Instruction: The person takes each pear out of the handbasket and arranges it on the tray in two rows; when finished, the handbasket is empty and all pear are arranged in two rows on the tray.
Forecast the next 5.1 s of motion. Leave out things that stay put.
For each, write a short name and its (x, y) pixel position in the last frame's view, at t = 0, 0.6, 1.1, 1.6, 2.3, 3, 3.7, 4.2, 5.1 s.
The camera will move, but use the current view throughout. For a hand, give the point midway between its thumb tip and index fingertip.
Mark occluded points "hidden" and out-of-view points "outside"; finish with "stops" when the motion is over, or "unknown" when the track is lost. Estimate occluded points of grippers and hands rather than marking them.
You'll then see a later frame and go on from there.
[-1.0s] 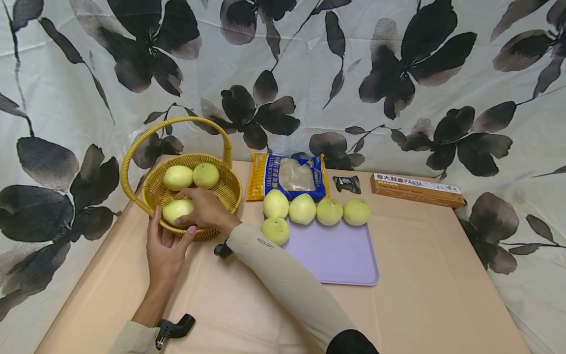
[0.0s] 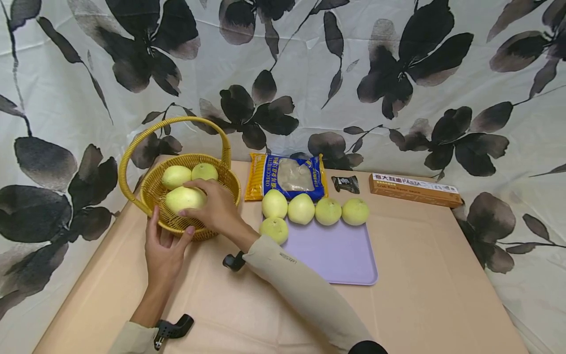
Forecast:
pale yellow-green pear: (186, 201) (211, 204) (236, 209) (269, 210) (304, 221) (302, 229) stops
right hand: (178, 199) (205, 203) (231, 209) (265, 209) (303, 219) (302, 228) (306, 232) (306, 232) (242, 195)

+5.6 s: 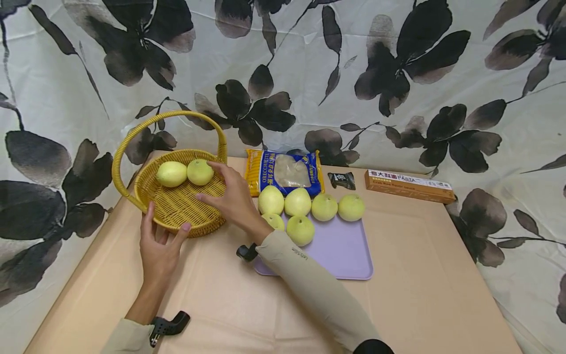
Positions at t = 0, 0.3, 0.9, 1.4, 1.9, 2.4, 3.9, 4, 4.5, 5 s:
round green pear: (200, 172) (200, 172) (198, 171) (198, 174) (192, 186) (190, 201) (284, 212) (297, 211) (334, 228) (328, 234)
right hand: (198, 178) (189, 172) (188, 169) (189, 174) (185, 186) (183, 200) (281, 211) (294, 213) (334, 226) (326, 232)

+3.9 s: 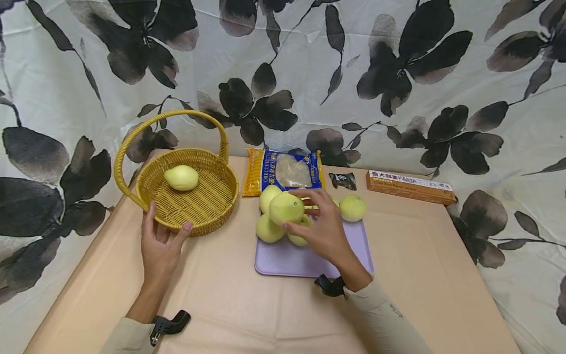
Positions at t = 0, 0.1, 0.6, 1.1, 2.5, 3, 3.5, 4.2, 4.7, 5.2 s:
round green pear: (287, 209) (300, 209) (337, 226) (330, 233) stops
oval pale yellow pear: (181, 178) (181, 178) (181, 178) (181, 178) (181, 178) (181, 178) (181, 178) (177, 177) (177, 187) (181, 196)
right hand: (284, 209) (297, 211) (337, 225) (328, 231) (222, 196) (181, 185) (170, 180) (170, 180) (170, 189) (176, 198)

